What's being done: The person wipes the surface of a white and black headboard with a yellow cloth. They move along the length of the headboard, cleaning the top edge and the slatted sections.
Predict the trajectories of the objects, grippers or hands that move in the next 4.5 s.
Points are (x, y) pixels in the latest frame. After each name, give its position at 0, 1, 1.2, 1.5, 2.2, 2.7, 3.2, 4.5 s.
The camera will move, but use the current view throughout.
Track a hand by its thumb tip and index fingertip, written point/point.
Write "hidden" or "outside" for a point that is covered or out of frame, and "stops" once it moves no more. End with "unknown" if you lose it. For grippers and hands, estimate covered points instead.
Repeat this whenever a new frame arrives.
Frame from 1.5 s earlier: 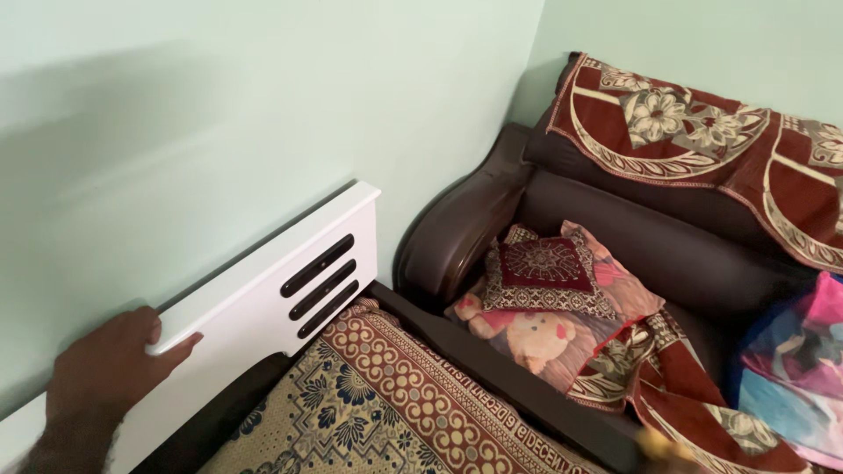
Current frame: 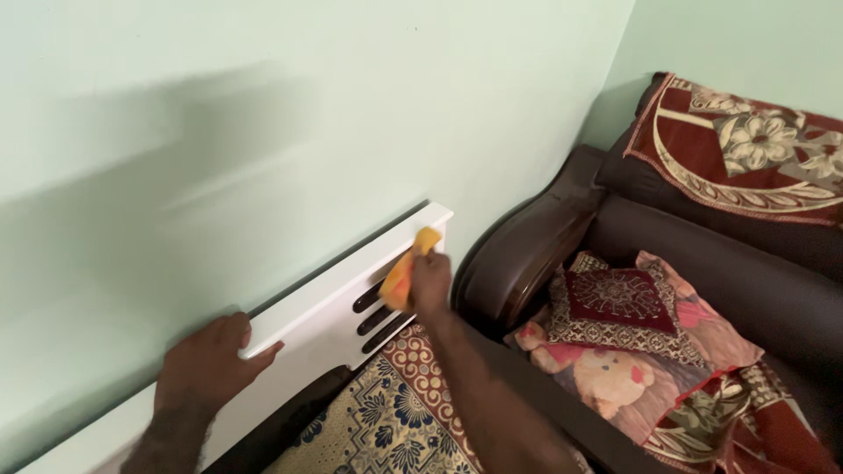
yellow cloth: (407, 270) (381, 249) (386, 241) (382, 241) (366, 247) (339, 260) (362, 251) (391, 235)
right hand: (416, 247)/(414, 254) (390, 259)/(353, 240) (408, 257)/(363, 244) (368, 296)/(362, 245) (349, 283)/(350, 248) (333, 301)/(325, 267) (344, 285)/(347, 253) (382, 255)/(379, 233)

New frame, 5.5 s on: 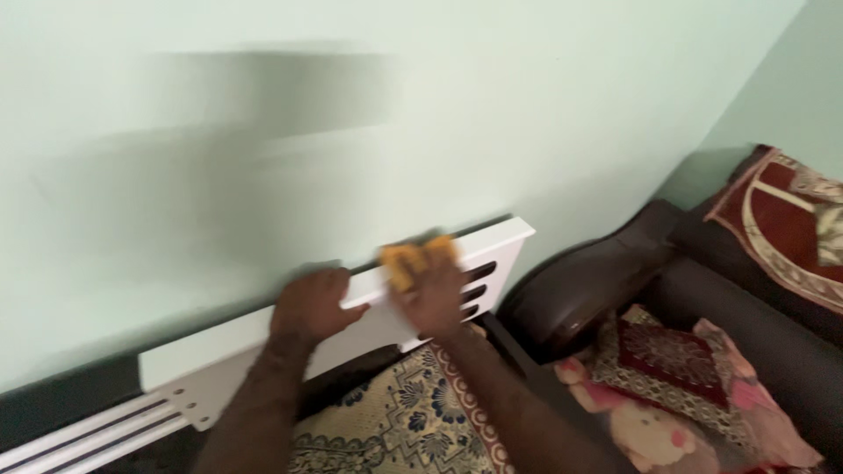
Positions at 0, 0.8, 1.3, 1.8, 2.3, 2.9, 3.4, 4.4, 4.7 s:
yellow cloth: (419, 258) (529, 248) (480, 273) (414, 323) (466, 299) (501, 321) (418, 345) (419, 265) (380, 278)
left hand: (366, 310)/(343, 290) (364, 312)/(336, 291) (367, 309)/(339, 286) (369, 310)/(340, 290) (367, 308)/(341, 284) (368, 303)/(340, 281) (366, 304)/(342, 280) (364, 319)/(341, 301) (334, 331)/(317, 315)
right hand: (389, 283)/(406, 251) (536, 243)/(530, 245) (472, 291)/(484, 268) (422, 348)/(419, 321) (451, 311)/(464, 292) (496, 318)/(505, 314) (408, 344)/(407, 341) (421, 285)/(400, 261) (378, 303)/(358, 276)

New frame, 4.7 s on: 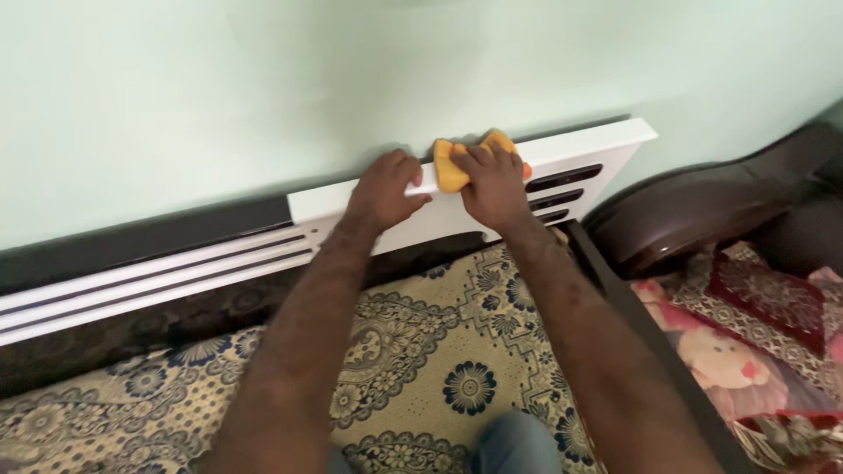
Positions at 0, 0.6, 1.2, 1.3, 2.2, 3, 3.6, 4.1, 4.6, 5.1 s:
yellow cloth: (474, 158) (383, 170) (483, 153) (453, 158) (409, 164) (450, 154) (316, 183) (454, 156) (317, 187) (488, 144)
left hand: (426, 201)/(413, 183) (319, 215)/(320, 180) (306, 216)/(321, 187) (305, 213)/(319, 185) (310, 214)/(307, 168) (284, 213)/(296, 180) (281, 211)/(269, 161) stops
right hand: (468, 182)/(454, 153) (384, 199)/(360, 170) (480, 175)/(461, 146) (449, 180)/(429, 152) (412, 188)/(388, 159) (450, 183)/(431, 154) (323, 208)/(292, 187) (458, 172)/(439, 156) (332, 216)/(297, 187) (488, 170)/(473, 140)

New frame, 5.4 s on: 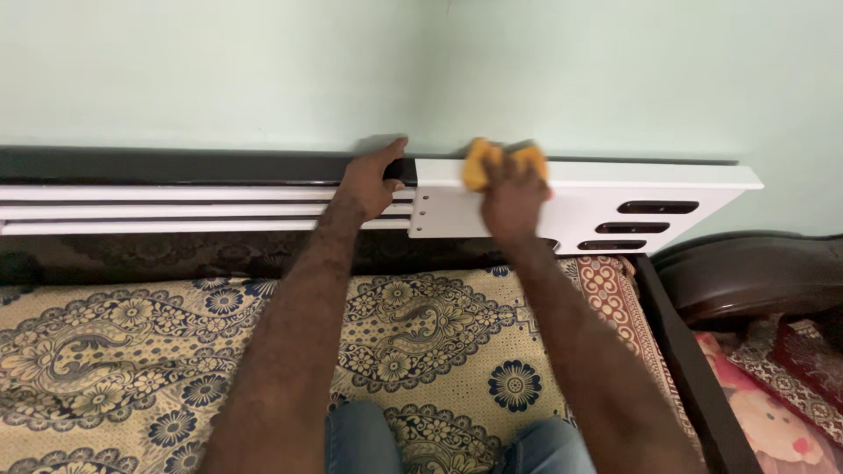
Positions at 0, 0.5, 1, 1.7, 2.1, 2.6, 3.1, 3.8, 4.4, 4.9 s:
yellow cloth: (503, 163) (431, 171) (414, 170) (343, 166) (380, 163) (215, 164) (410, 168) (157, 161) (314, 165) (103, 164)
left hand: (401, 187)/(403, 136) (422, 214)/(441, 153) (428, 200)/(455, 177) (364, 185)/(370, 149) (415, 197)/(416, 163) (258, 185)/(254, 159) (440, 199)/(445, 172) (186, 188)/(193, 161) (351, 201)/(356, 166) (124, 186)/(116, 169)
right hand: (493, 187)/(489, 155) (459, 177)/(456, 139) (492, 196)/(503, 161) (501, 198)/(504, 184) (501, 193)/(505, 184) (499, 194)/(501, 183) (501, 195)/(499, 186) (419, 185)/(422, 153) (419, 186)/(420, 159) (415, 189)/(415, 158)

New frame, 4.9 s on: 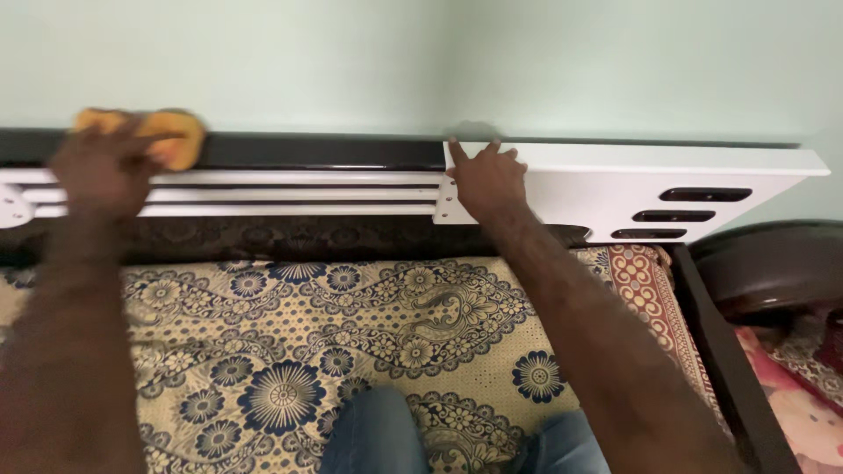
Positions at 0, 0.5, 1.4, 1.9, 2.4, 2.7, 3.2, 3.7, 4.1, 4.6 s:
yellow cloth: (142, 137) (132, 141) (406, 147) (339, 147) (396, 180) (318, 189) (444, 190) (362, 182) (389, 193) (422, 203)
left hand: (162, 160)/(155, 142) (155, 160)/(162, 139) (413, 178)/(434, 159) (362, 167)/(372, 148) (405, 205)/(418, 193) (331, 202)/(315, 191) (440, 213)/(440, 186) (379, 190)/(361, 176) (397, 203)/(389, 193) (432, 217)/(417, 202)
right hand: (451, 170)/(452, 137) (452, 172)/(454, 140) (493, 170)/(497, 162) (487, 168)/(496, 166) (484, 168)/(493, 167) (483, 167)/(494, 166) (484, 169)/(490, 165) (486, 166)/(490, 166) (483, 167)/(489, 159) (490, 170)/(493, 166)

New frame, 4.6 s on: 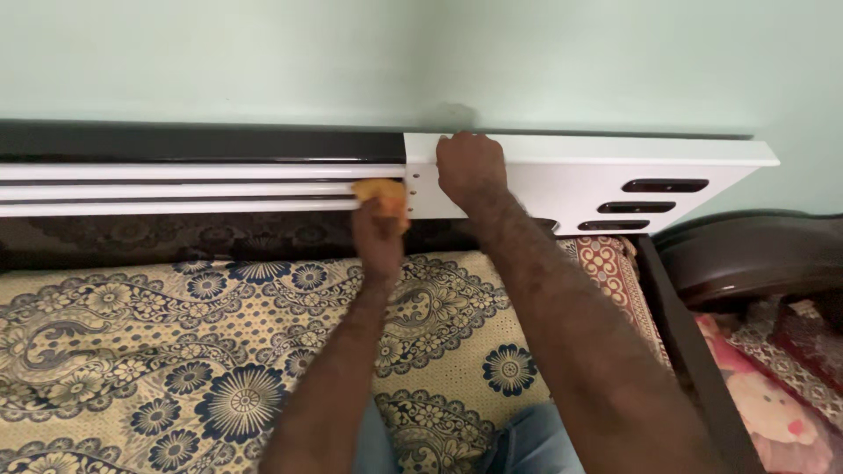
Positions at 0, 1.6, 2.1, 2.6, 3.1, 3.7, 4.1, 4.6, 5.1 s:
yellow cloth: (382, 199) (139, 193) (128, 191) (331, 184) (386, 197) (410, 182) (394, 285) (409, 238) (443, 169)
left hand: (392, 213)/(377, 197) (120, 197)/(108, 183) (155, 192)/(108, 187) (352, 199)/(328, 184) (398, 223)/(387, 201) (425, 218)/(416, 188) (404, 271)/(392, 248) (422, 242)/(402, 221) (430, 213)/(444, 195)
right hand: (449, 164)/(452, 159) (446, 160)/(453, 152) (439, 165)/(449, 161) (440, 164)/(449, 163) (432, 162)/(437, 146) (438, 170)/(438, 139) (435, 167)/(441, 138) (443, 194)/(440, 152) (417, 220)/(449, 160)

